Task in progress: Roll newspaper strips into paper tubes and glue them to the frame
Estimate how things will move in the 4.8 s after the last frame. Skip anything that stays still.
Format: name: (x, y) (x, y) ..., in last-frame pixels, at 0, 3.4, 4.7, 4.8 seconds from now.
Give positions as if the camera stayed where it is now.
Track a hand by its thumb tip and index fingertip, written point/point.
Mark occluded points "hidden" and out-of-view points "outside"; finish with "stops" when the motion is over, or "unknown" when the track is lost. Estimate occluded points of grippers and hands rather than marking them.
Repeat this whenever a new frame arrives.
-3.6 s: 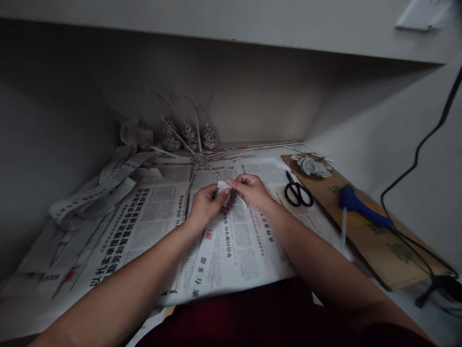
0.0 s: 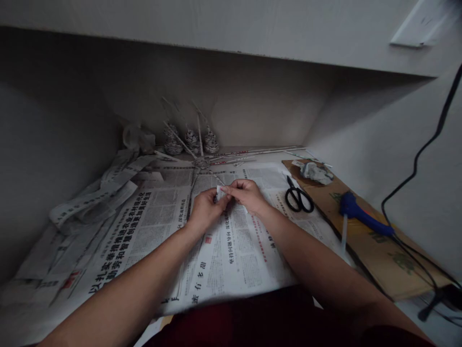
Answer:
left hand: (232, 197)/(229, 199) (236, 198)/(235, 202) (239, 202)/(239, 206) (240, 203)/(239, 207)

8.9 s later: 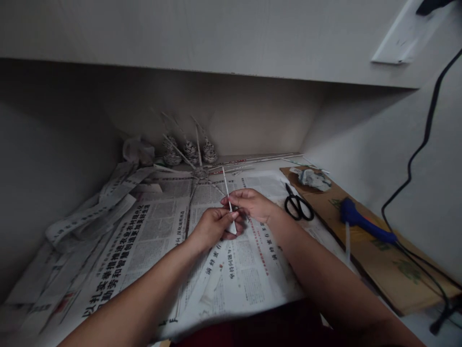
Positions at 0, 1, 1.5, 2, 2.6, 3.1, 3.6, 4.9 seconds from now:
right hand: (227, 198)/(227, 204) (228, 198)/(229, 202) (228, 196)/(234, 202) (229, 197)/(229, 202) (228, 196)/(231, 204) (247, 175)/(241, 184) (311, 179)/(311, 178) (238, 186)/(233, 190)

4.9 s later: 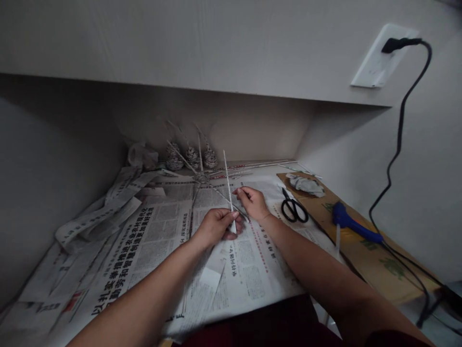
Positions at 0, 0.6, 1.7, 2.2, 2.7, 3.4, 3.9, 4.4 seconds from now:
newspaper strip rolled into a tube: (230, 200) (229, 203) (233, 200) (231, 196) (230, 192) (236, 193) (232, 196) (229, 198)
left hand: (241, 213)/(242, 222) (240, 212)/(240, 220) (239, 223)/(229, 232) (290, 198)/(293, 194) (313, 186)/(310, 186) (314, 175)/(311, 176) (330, 174)/(315, 168) (245, 180)/(239, 168)
right hand: (238, 190)/(234, 193) (228, 197)/(222, 203) (228, 197)/(230, 205) unknown

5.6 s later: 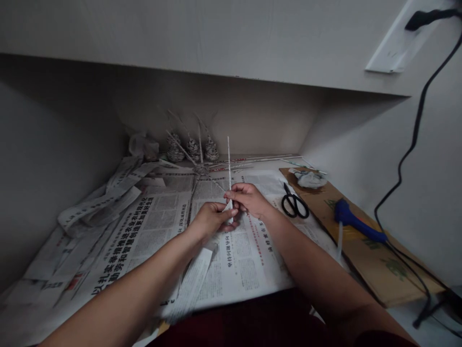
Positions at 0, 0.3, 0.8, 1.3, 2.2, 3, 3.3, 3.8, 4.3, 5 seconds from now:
right hand: (226, 193)/(230, 197) (233, 188)/(228, 194) (231, 189)/(234, 194) (233, 188)/(232, 193) (231, 187)/(236, 194) (231, 188)/(231, 195) (231, 186)/(230, 194) (234, 184)/(232, 188) (233, 189)/(236, 194) (233, 188)/(233, 191)

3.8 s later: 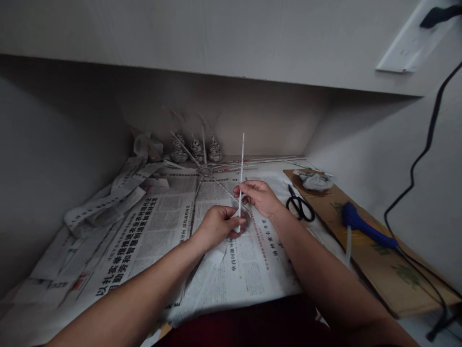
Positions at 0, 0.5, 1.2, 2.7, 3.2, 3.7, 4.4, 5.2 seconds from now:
left hand: (248, 220)/(248, 220) (248, 219)/(248, 224) (249, 221)/(249, 224) (250, 222)/(249, 227) (250, 220)/(249, 225) (246, 211)/(246, 214) (246, 214)/(245, 216) (246, 218)/(244, 222)
right hand: (239, 186)/(236, 190) (238, 191)/(240, 196) (238, 190)/(237, 193) (240, 190)/(239, 194) (242, 185)/(240, 191) (305, 179)/(307, 180) (300, 171)/(311, 164) (236, 195)/(237, 200)

